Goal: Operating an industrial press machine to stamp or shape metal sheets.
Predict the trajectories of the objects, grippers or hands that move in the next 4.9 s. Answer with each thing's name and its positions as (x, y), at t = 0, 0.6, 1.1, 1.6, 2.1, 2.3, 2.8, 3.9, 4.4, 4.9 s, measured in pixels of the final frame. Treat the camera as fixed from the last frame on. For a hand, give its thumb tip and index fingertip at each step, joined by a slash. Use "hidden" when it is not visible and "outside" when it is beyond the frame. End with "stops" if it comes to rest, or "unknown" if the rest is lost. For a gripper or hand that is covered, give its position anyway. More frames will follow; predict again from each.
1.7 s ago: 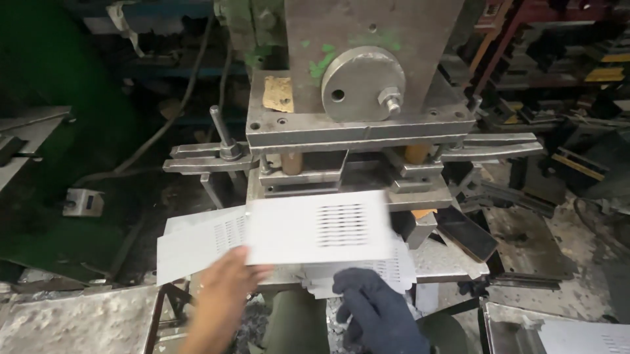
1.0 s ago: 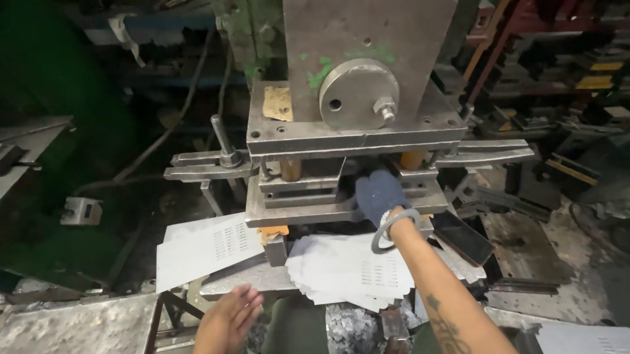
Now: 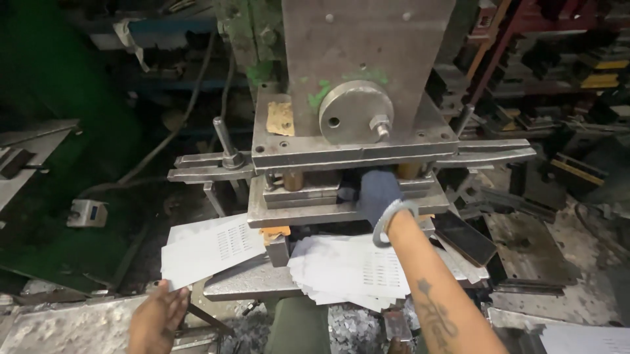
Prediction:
slotted metal sheet: (213, 252) (211, 242) (355, 195) hidden hidden hidden hidden hidden hidden hidden
stack of notched metal sheets: (348, 269) (348, 269) (348, 269) (348, 269) (348, 269) (348, 269) (348, 269) (362, 271) (366, 279) (380, 272)
left hand: (162, 285)/(170, 286) (154, 291)/(165, 282) (297, 216)/(310, 219) (201, 236)/(212, 233) (169, 255)/(168, 258) (165, 254)/(167, 259) (162, 256)/(164, 261) (363, 235)/(343, 244) (365, 257)/(343, 258) (373, 278)/(341, 257)
right hand: (365, 193)/(367, 190) (383, 282)/(370, 287) (359, 225)/(348, 223) (368, 178)/(365, 190) (362, 187)/(364, 190) (363, 187)/(364, 190) (363, 189)/(364, 191) outside/(350, 339) unknown

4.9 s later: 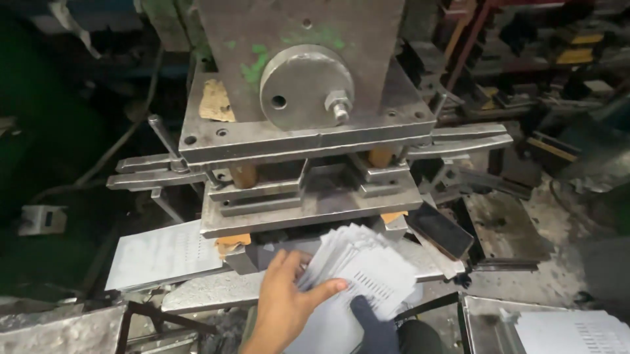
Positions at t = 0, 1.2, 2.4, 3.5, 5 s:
stack of notched metal sheets: (349, 285) (336, 246) (350, 252) (341, 227) outside
left hand: (344, 289)/(311, 267) (330, 278)/(290, 231) (341, 276)/(305, 238) (328, 266)/(310, 223) outside

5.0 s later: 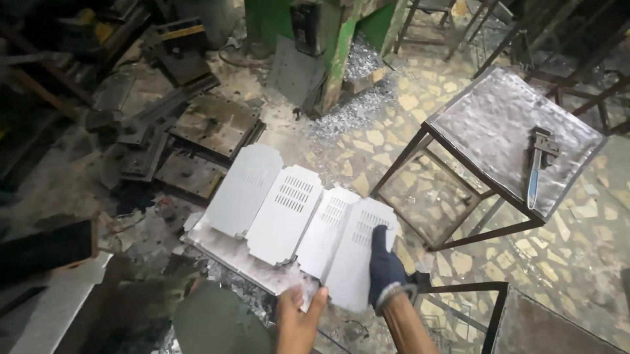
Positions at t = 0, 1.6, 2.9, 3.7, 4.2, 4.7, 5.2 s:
left hand: (324, 296)/(297, 288) (83, 314)/(95, 309) outside outside outside outside outside

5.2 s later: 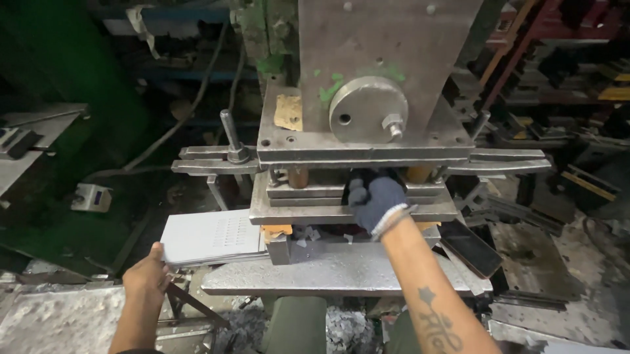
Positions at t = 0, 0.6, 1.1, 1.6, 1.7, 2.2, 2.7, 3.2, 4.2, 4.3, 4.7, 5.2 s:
slotted metal sheet: (212, 236) (173, 251) (359, 223) hidden hidden hidden hidden (368, 253) (355, 264) stops
slotted metal sheet: hidden (224, 234) (224, 234) (224, 234) (224, 234) (224, 234) (205, 248) (159, 280) hidden hidden hidden hidden
left hand: (157, 244)/(165, 256) (118, 287)/(130, 287) (292, 237)/(308, 241) (258, 267)/(270, 263) (228, 275)/(238, 274) (168, 250)/(164, 256) (141, 282)/(150, 284) (98, 323)/(102, 321) (262, 249)/(275, 244) (235, 264)/(247, 260) (167, 256)/(160, 259) (159, 257)/(164, 261)
right hand: (361, 179)/(355, 175) (369, 281)/(363, 278) (350, 265)/(345, 262) (369, 192)/(372, 195) (373, 196)/(375, 199) (363, 199)/(369, 209) (367, 184)/(361, 180) (381, 274)/(366, 284) (366, 190)/(371, 195) (367, 188)/(368, 197) (367, 198)/(371, 202) (367, 197)/(371, 201)

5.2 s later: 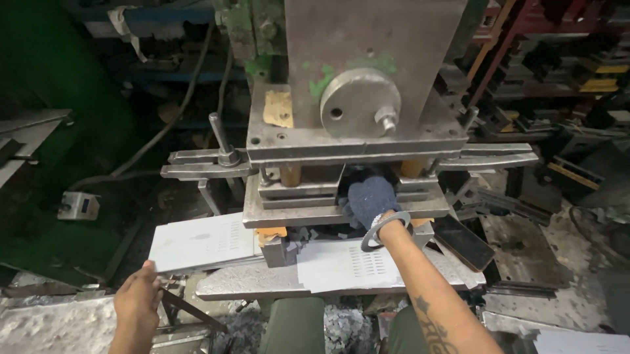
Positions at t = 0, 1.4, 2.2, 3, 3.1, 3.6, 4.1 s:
slotted metal sheet: (203, 243) (348, 207) hidden (348, 197) (354, 228) (346, 264) (346, 264)
slotted metal sheet: hidden (208, 241) (208, 241) (188, 256) (197, 256) (181, 267) (364, 175)
left hand: (148, 265)/(153, 269) (283, 225)/(296, 227) (149, 261)/(143, 262) (134, 284)/(145, 290) (139, 289)/(151, 295) (105, 304)/(122, 298) (284, 219)/(301, 218)
right hand: (357, 196)/(361, 199) (356, 244)/(348, 248) (360, 193)/(363, 199) (370, 211)/(360, 218) (381, 245)/(364, 252) (368, 286)/(362, 310) (353, 197)/(349, 206)

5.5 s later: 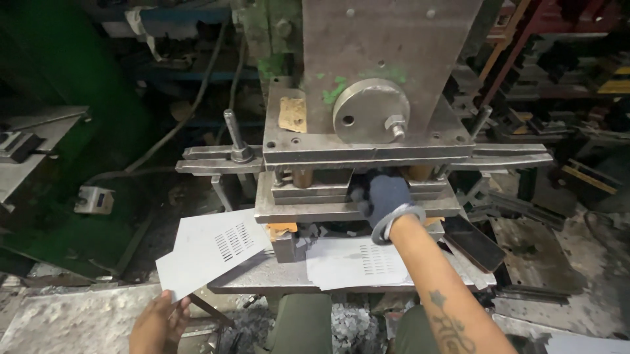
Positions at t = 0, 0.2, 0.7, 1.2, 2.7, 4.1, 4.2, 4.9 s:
slotted metal sheet: (214, 255) (213, 255) (247, 255) (381, 172) (362, 186) (343, 265) stops
slotted metal sheet: hidden hidden (220, 229) (220, 229) (203, 248) (368, 195) (391, 182) (360, 209)
left hand: (167, 292)/(173, 292) (161, 299)/(168, 298) (176, 284)/(192, 278) (295, 211)/(309, 210) (158, 286)/(163, 284) (295, 214)/(309, 214) (299, 213)/(312, 213) (233, 320)/(241, 319)
right hand: (371, 180)/(362, 182) (376, 175)/(370, 176) (382, 281)/(372, 287) (366, 193)/(361, 202) (383, 195)/(373, 207) (360, 218)/(350, 219) (356, 199)/(347, 205) (398, 216)/(386, 223)

